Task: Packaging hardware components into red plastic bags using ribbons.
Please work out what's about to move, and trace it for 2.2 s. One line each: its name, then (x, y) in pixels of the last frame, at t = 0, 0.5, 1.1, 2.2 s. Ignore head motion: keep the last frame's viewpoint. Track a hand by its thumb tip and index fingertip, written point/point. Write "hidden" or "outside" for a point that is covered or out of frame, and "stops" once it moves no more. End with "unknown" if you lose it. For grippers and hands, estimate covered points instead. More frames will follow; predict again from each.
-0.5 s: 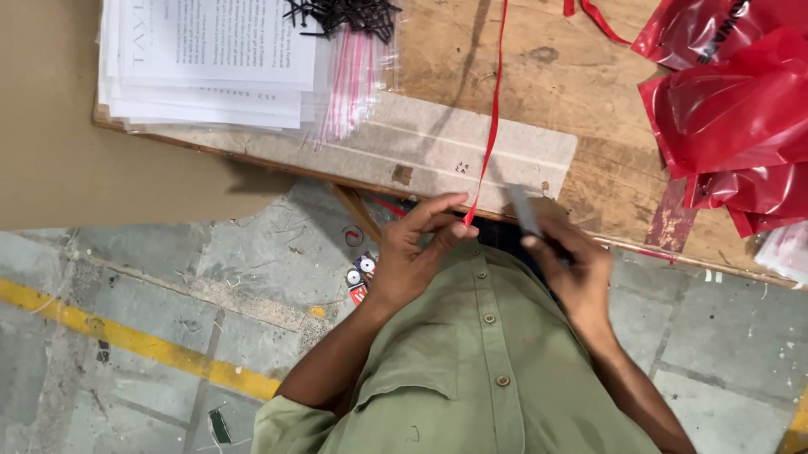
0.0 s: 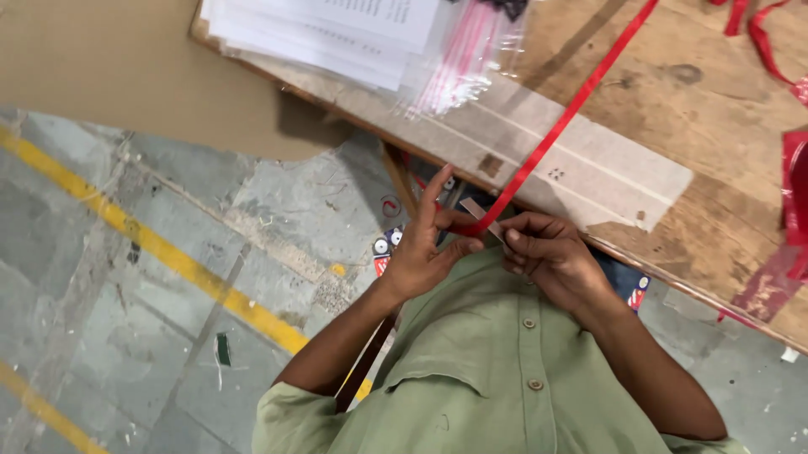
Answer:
long red ribbon: (563, 122) (580, 128) (573, 130) (540, 115)
left hand: (481, 244)/(440, 165) (485, 253)/(534, 231) (484, 252)/(537, 233) (503, 200)/(512, 195)
right hand: (515, 233)/(504, 232) (518, 248)/(500, 243) (517, 256)/(505, 251) (527, 237)/(521, 241)

